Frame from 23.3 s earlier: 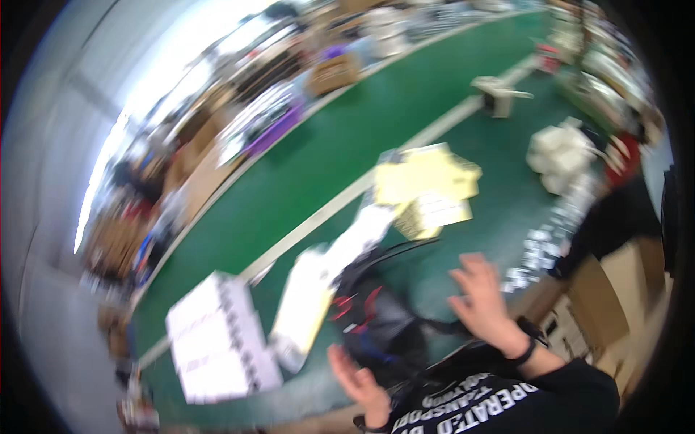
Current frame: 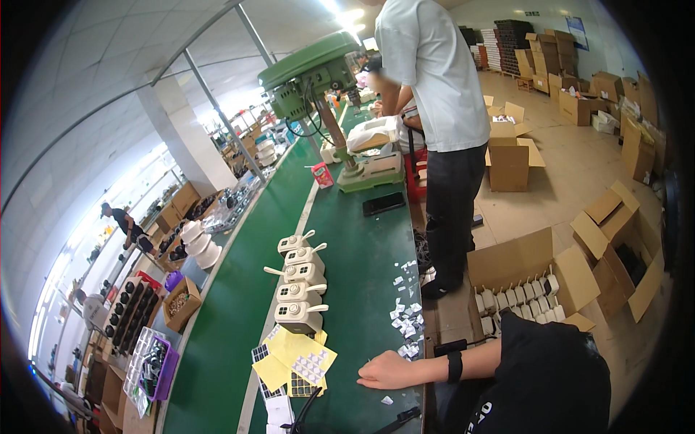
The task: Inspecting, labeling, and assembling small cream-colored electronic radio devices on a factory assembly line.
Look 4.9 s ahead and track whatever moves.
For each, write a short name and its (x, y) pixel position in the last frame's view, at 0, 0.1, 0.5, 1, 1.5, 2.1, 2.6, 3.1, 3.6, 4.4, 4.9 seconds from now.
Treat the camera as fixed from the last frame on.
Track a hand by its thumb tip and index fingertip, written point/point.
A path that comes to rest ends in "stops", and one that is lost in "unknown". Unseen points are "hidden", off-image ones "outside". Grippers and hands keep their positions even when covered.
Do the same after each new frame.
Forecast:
cream radio with strap: hidden hidden hidden hidden hidden hidden outside outside outside outside (202, 429)
pair of cream radios: (298, 307) (298, 307) (298, 307) (298, 307) (298, 307) (298, 307) (298, 307) (298, 307) (298, 307) (297, 314) (314, 284)
right hand: (361, 382)/(375, 377) (362, 382)/(375, 377) (361, 382)/(375, 377) (363, 382)/(375, 376) (363, 382)/(378, 375) (363, 382)/(376, 377) (363, 383)/(378, 378) (372, 385)/(389, 378) (369, 398)/(380, 387) (294, 339)/(275, 292) (310, 300)/(295, 268)

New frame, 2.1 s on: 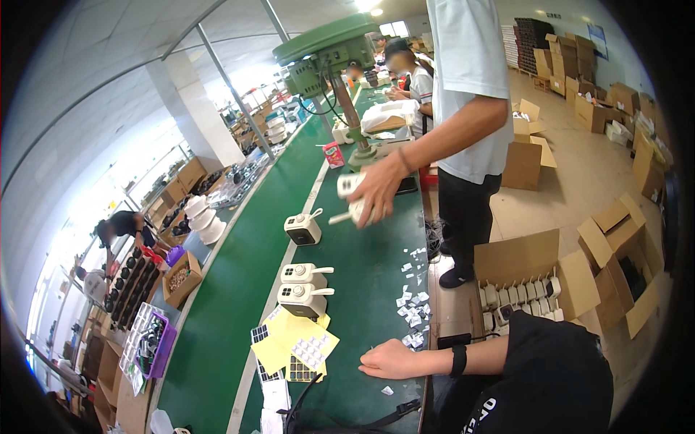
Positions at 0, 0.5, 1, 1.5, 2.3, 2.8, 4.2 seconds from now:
cream radio with strap: hidden (185, 431) (193, 417) (185, 419) (191, 415) (195, 408) (265, 424)
pair of cream radios: (302, 289) (302, 289) (302, 289) (302, 289) (300, 294) (319, 263) (327, 230)
right hand: (363, 370)/(377, 365) (364, 371)/(379, 366) (373, 373)/(391, 367) (368, 387)/(380, 376) (295, 320)/(278, 270) (313, 280)/(299, 245) (311, 432)/(243, 376)

